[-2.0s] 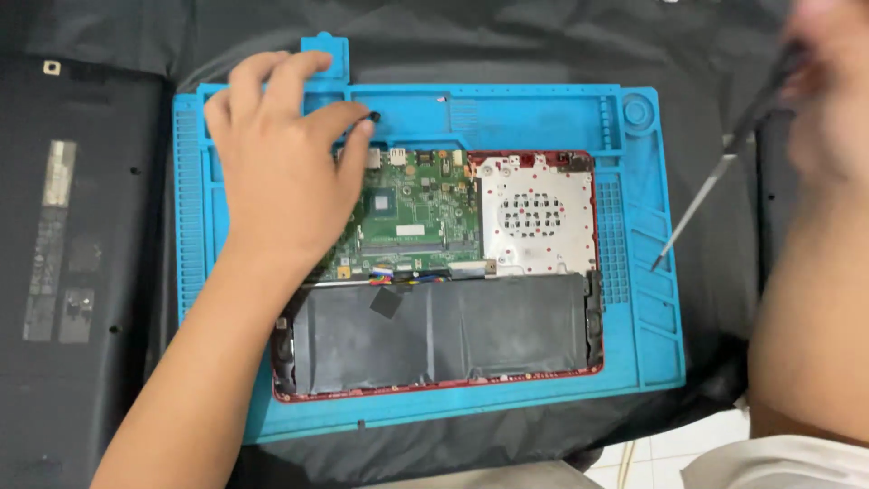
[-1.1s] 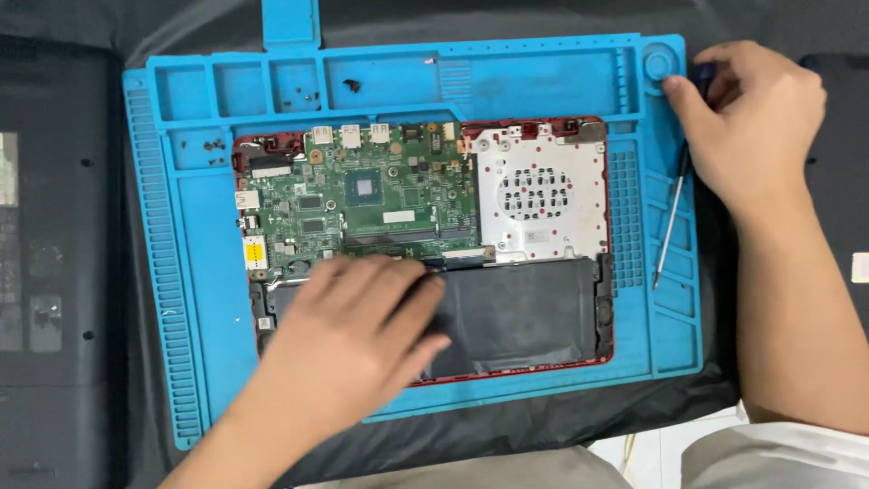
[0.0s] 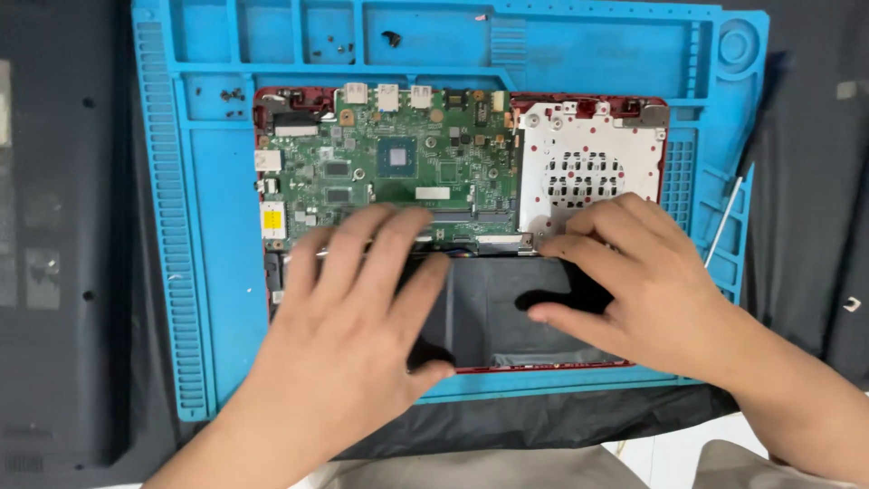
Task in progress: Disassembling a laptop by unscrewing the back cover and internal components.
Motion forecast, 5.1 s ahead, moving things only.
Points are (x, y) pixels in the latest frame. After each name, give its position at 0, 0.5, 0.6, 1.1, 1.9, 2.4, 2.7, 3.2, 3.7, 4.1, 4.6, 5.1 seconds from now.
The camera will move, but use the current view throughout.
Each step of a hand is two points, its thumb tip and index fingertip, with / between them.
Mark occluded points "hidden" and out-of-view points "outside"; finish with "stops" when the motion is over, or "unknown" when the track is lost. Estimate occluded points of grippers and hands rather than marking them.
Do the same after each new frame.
screwdriver with black and blue handle: (743, 170) (743, 170) (743, 170) (743, 170) (743, 170) (743, 170) (739, 174) (828, 164) (822, 282) (810, 276) (800, 335) (808, 315)
left hand: (440, 374)/(434, 258) (350, 383)/(340, 249) (349, 381)/(345, 252) (380, 372)/(363, 260) (397, 345)/(362, 248) (401, 346)/(365, 266) (399, 344)/(374, 254) (492, 427)/(506, 328) (497, 411)/(507, 327) (496, 408)/(505, 324) stops
right hand: (534, 318)/(545, 249) (530, 287)/(527, 242) (485, 306)/(477, 261) (433, 305)/(410, 261) (431, 309)/(397, 261) (720, 165)/(747, 123) (748, 133)/(787, 126) outside outside outside outside outside

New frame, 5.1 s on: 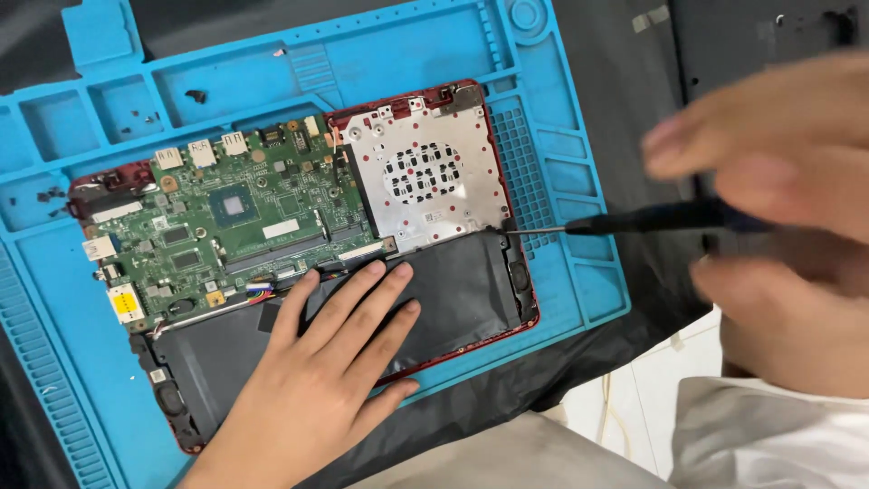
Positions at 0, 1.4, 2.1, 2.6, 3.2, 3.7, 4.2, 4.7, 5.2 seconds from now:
screwdriver with black and blue handle: (625, 223) (617, 224) (622, 245) (618, 237) (633, 216) (638, 203) (636, 217) (629, 220) (618, 223)
right hand: (689, 227)/(724, 170) (719, 227)/(669, 189) (640, 268)/(629, 191) (689, 251)/(656, 179) (679, 225)/(678, 147) (682, 213)/(657, 131) (685, 253)/(673, 191) (675, 281)/(648, 233) (699, 213)/(698, 166)

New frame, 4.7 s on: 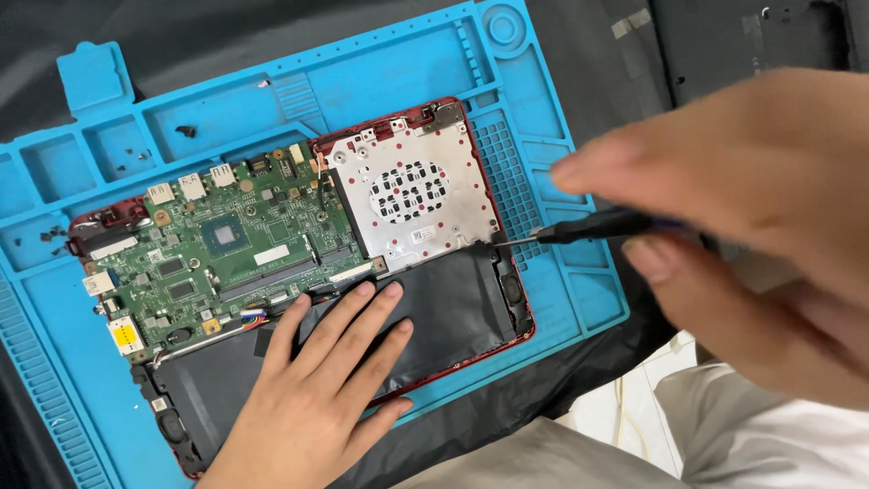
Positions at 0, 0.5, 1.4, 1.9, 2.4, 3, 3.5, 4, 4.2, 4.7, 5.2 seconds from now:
screwdriver with black and blue handle: (597, 225) (582, 230) (602, 204) (611, 238) (518, 244) (602, 234) (556, 238) (527, 238) (553, 232) (585, 237) (539, 239)
right hand: (640, 282)/(601, 239) (653, 216)/(631, 174) (694, 179)/(673, 144) (630, 245)/(645, 256) (653, 254)/(639, 244) (589, 273)/(660, 179) (599, 233)/(612, 199) (581, 232)/(561, 191) (591, 217)/(558, 182) (586, 237)/(574, 171) (616, 235)/(606, 178)

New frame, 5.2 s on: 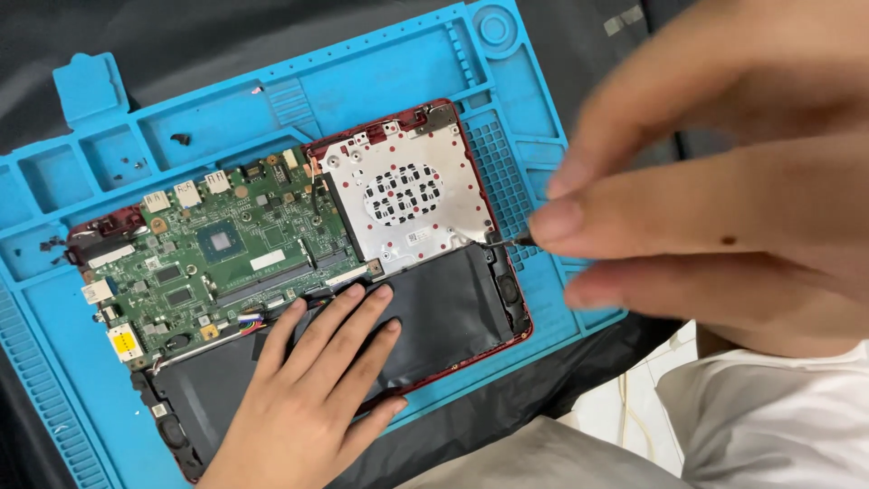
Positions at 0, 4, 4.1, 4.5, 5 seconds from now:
screwdriver with black and blue handle: (524, 240) hidden hidden outside outside
left hand: (400, 405)/(388, 329) outside outside outside outside/(109, 478)

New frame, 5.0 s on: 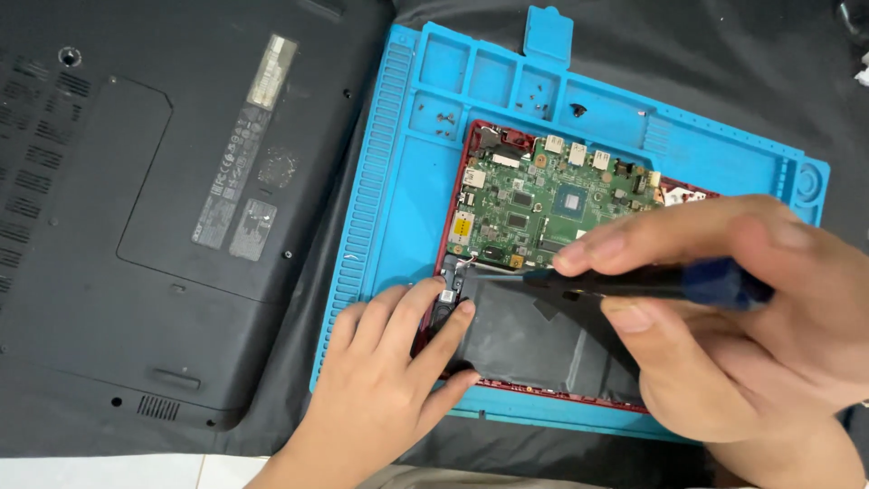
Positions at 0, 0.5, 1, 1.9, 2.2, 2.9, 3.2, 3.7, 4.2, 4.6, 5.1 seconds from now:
screwdriver with black and blue handle: (604, 283) (613, 274) (613, 270) (627, 266) (617, 272) (614, 292) (614, 283) (574, 363) (557, 367) (561, 295) (567, 317)
right hand: (631, 289)/(754, 223) (638, 286)/(755, 229) (635, 281)/(758, 219) (659, 271)/(764, 204) (642, 282)/(756, 216) (636, 302)/(741, 235) (638, 298)/(721, 215) (636, 386)/(592, 325) (563, 413)/(576, 388) (579, 300)/(617, 258) (568, 342)/(626, 288)

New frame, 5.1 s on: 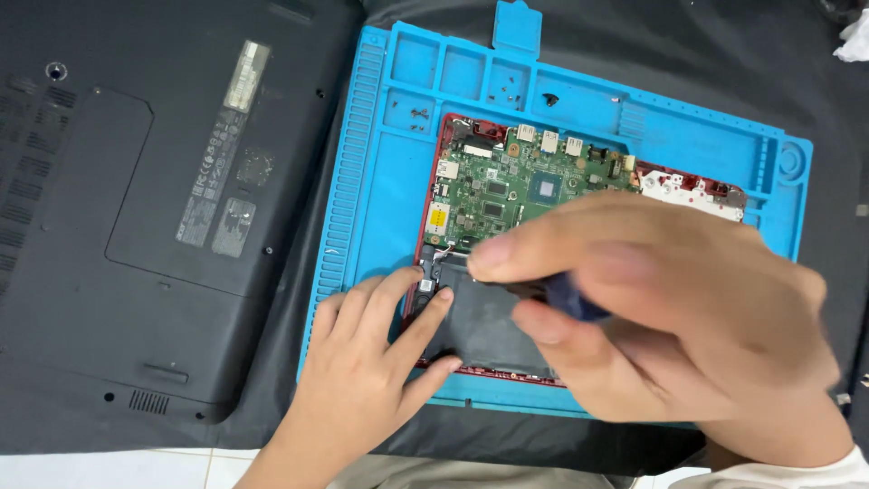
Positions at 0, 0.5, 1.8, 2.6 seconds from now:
right hand: (526, 312)/(566, 250) (519, 327)/(554, 260) (543, 331)/(557, 269) (540, 299)/(590, 224)

